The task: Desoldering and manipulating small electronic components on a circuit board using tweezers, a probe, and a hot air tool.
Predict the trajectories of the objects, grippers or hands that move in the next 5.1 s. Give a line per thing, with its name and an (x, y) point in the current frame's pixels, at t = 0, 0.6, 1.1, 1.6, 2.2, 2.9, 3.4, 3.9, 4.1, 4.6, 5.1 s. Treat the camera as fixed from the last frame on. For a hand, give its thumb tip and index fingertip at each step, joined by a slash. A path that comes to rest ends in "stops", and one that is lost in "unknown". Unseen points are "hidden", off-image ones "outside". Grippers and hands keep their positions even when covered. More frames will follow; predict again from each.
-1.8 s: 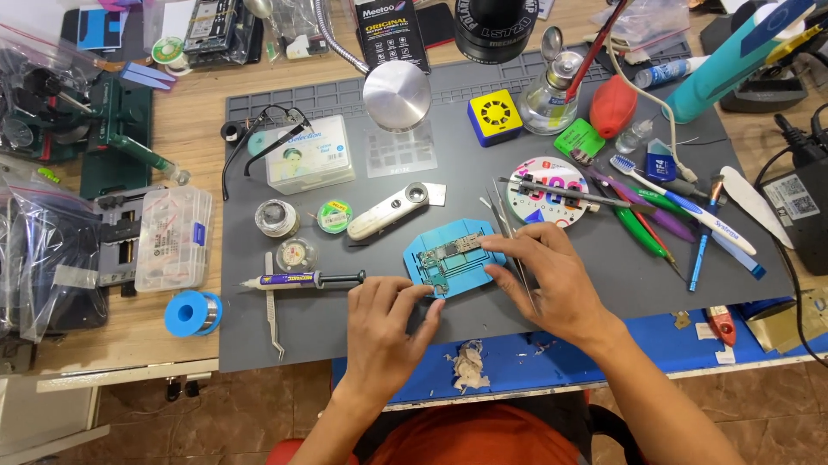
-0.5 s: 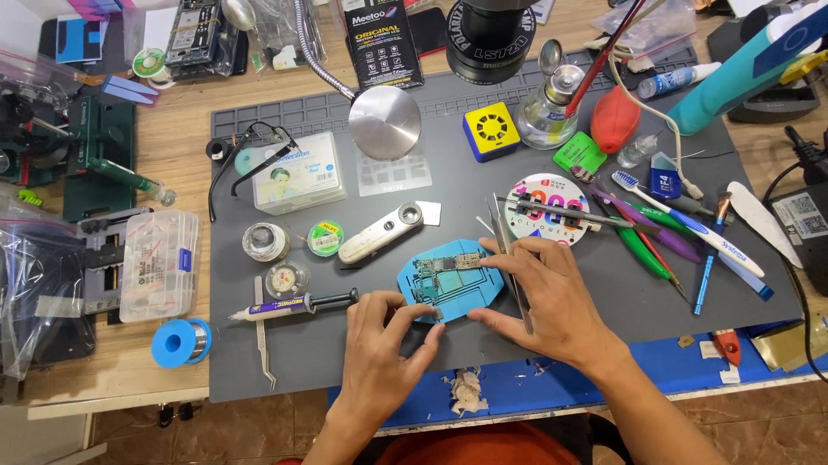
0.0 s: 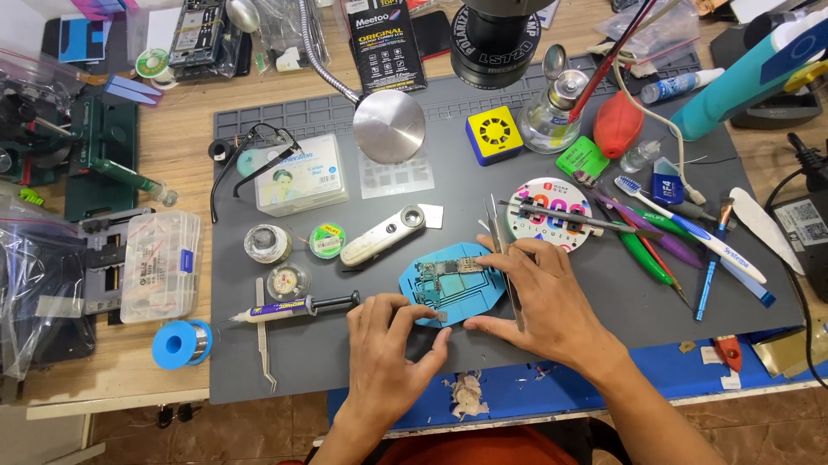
straight metal tweezers: (507, 262) (503, 268) (556, 296) (599, 290) (588, 294) (572, 300) stops
flux syringe with purple label: (292, 307) (292, 307) (292, 307) (292, 307) (292, 307) (267, 325) (389, 349) (522, 247) (493, 243) (477, 241) (473, 241)
left hand: (444, 331)/(431, 316) (401, 322)/(400, 304) (328, 296)/(326, 287) (333, 288)/(333, 280) (271, 289)/(274, 280) (136, 339)/(138, 330) (385, 359)/(375, 337) (444, 343)/(404, 275) (437, 350)/(395, 271) (433, 344)/(400, 272) (434, 343)/(400, 271)
right hand: (469, 330)/(477, 259) (471, 337)/(477, 263) (538, 296)/(529, 253) (543, 296)/(557, 278) (564, 271)/(566, 259) (313, 307)/(301, 313) (409, 378)/(399, 347) (510, 268)/(484, 236) (543, 231)/(486, 283) (482, 218)/(478, 275) (477, 219)/(477, 271)

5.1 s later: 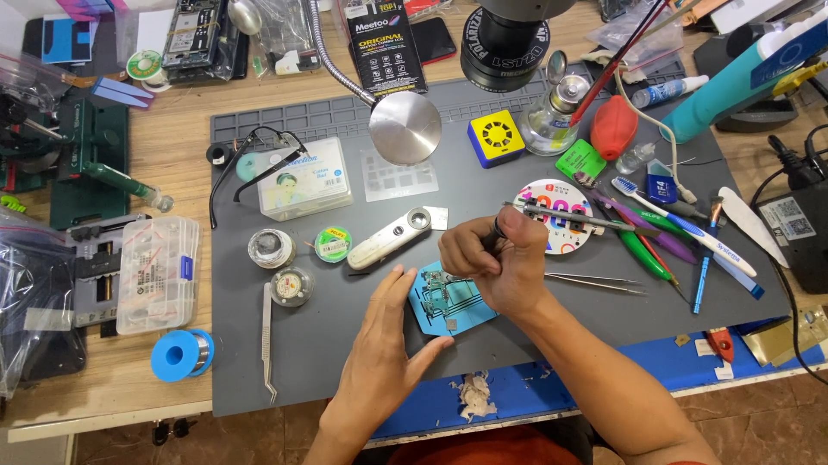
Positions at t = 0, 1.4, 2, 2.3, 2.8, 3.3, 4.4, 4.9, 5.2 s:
straight metal tweezers: (586, 282) (586, 282) (586, 282) (586, 282) (586, 282) (588, 281) (405, 292) (602, 327) (546, 371)
flux syringe with purple label: (493, 238) (510, 228) (509, 233) (520, 262) (536, 326) (543, 312) (339, 347) (350, 321) (350, 321)
left hand: (448, 342)/(413, 271) (447, 342)/(412, 271) (449, 342)/(414, 271) (447, 345)/(414, 271) (442, 340)/(430, 296) (441, 334)/(437, 321) outside/(117, 452) (420, 344)/(414, 311) (420, 325)/(422, 305)
right hand: (501, 215)/(497, 267) (536, 195)/(515, 261) (538, 203)/(509, 268) (515, 279)/(509, 267) (527, 347)/(517, 321) (566, 284)/(568, 272) (362, 320)/(355, 325) (576, 323)/(562, 300) (519, 374)/(518, 357)

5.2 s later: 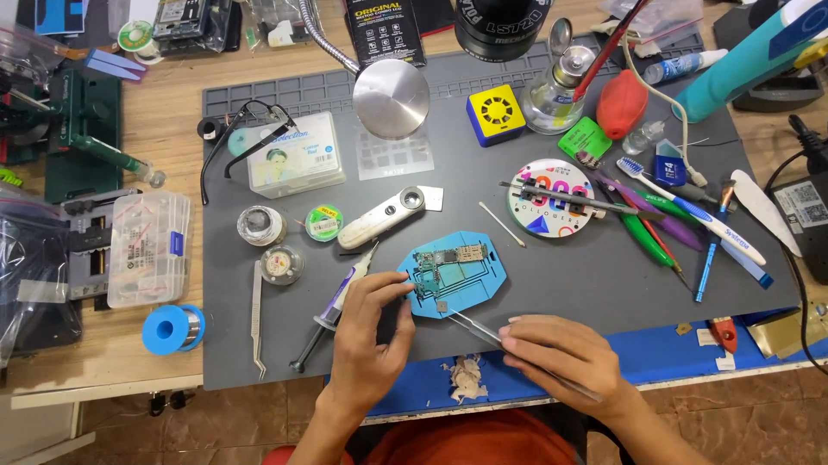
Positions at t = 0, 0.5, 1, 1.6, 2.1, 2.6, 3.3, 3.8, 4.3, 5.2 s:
straight metal tweezers: (524, 355) (514, 353) (513, 350) (507, 346) (505, 357) (539, 321) (512, 313) (537, 269) (525, 249) (516, 245)
tiny square chip: (441, 306) (441, 306) (441, 306) (441, 301) (428, 307) (417, 311) (419, 310) (445, 262) stops
left hand: (409, 306)/(411, 286) (411, 306)/(411, 289) (420, 310)/(418, 298) (425, 312)/(422, 303) (436, 313)/(431, 307) (407, 314)/(410, 311) (410, 313)/(412, 314) (406, 308)/(403, 288) (419, 297)/(406, 264) (418, 297)/(405, 263)
right hand: (508, 359)/(507, 342) (498, 357)/(497, 347) (497, 354)/(495, 344) (498, 351)/(493, 342) (502, 364)/(491, 350) (521, 323)/(511, 308) (503, 313)/(496, 299) (523, 269)/(526, 263) (511, 250)/(511, 247) (507, 252)/(507, 244)

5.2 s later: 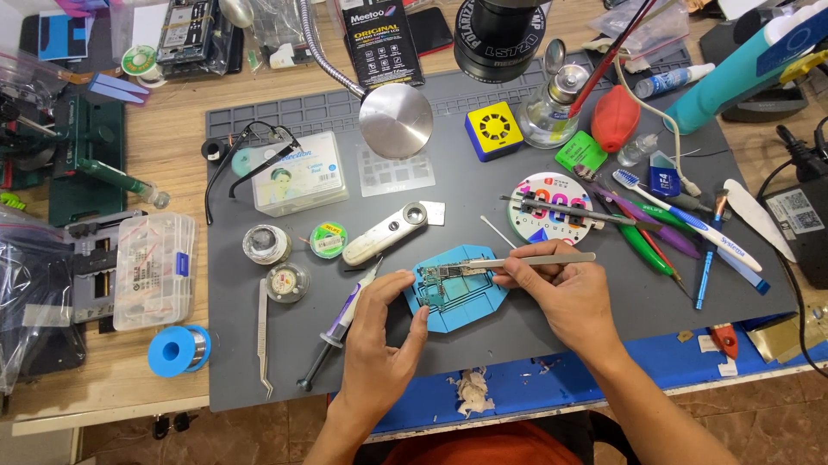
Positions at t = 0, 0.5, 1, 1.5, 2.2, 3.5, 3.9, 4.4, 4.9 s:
straight metal tweezers: (521, 261) (521, 262) (537, 262) (537, 268) (523, 261) (521, 253) (512, 237) (494, 225) (526, 257)
left hand: (424, 312)/(411, 279) (425, 313)/(413, 282) (433, 317)/(416, 278) (450, 332)/(419, 263) (454, 335)/(419, 265) (455, 334)/(419, 266) (455, 336)/(418, 265) (451, 343)/(421, 266) (430, 335)/(415, 275)
right hand: (509, 264)/(509, 257) (508, 267)/(507, 257) (528, 260)/(528, 257) (510, 274)/(507, 258) (499, 269)/(493, 258) (495, 263)/(491, 251) (487, 249)/(484, 240) (493, 227)/(490, 221) (514, 264)/(507, 259)

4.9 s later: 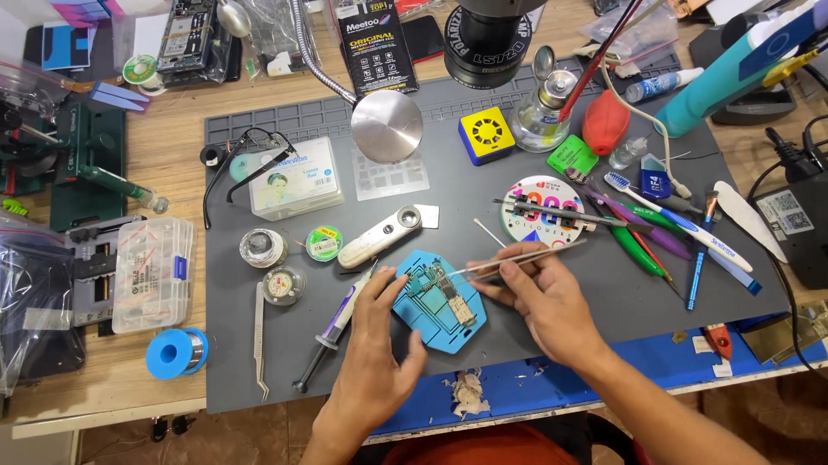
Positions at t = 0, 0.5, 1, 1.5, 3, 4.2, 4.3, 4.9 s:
blue holder with circuit board: (439, 302) (435, 308) (434, 305) (434, 305) (432, 306) (454, 310) stops
straight metal tweezers: (517, 258) (531, 275) (528, 275) (526, 275) (527, 274) (548, 335) (539, 335) (504, 351)
left hand: (423, 336)/(408, 277) (447, 363)/(412, 273) (445, 361)/(411, 273) (445, 360)/(411, 273) (446, 363)/(411, 274) (454, 355)/(408, 275) stops
right hand: (506, 266)/(499, 261) (509, 282)/(508, 275) (501, 282)/(500, 275) (499, 284)/(500, 276) (508, 277)/(507, 271) (520, 331)/(518, 310) (513, 335)/(511, 314) (479, 344)/(481, 325)

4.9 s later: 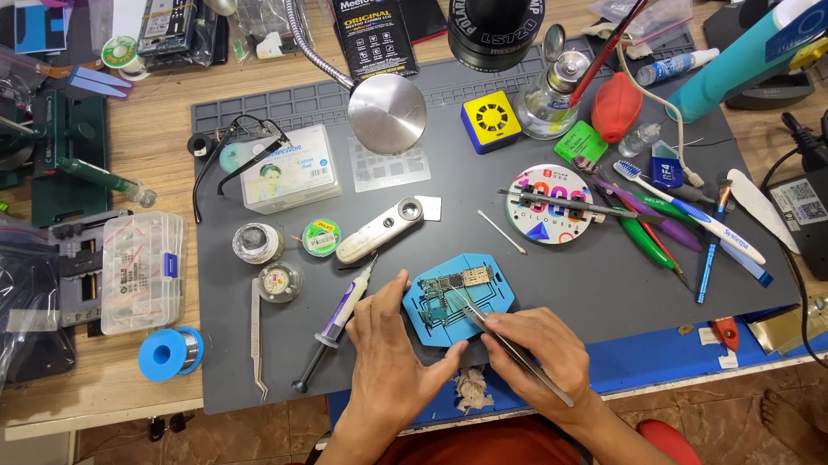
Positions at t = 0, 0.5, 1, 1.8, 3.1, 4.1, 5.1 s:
straight metal tweezers: (512, 349) (510, 347) (506, 346) (505, 345) (516, 331) stops
right hand: (486, 342)/(489, 323) (482, 339)/(484, 320) (480, 339)/(482, 320) (479, 339)/(482, 320) (490, 325)/(494, 306) stops

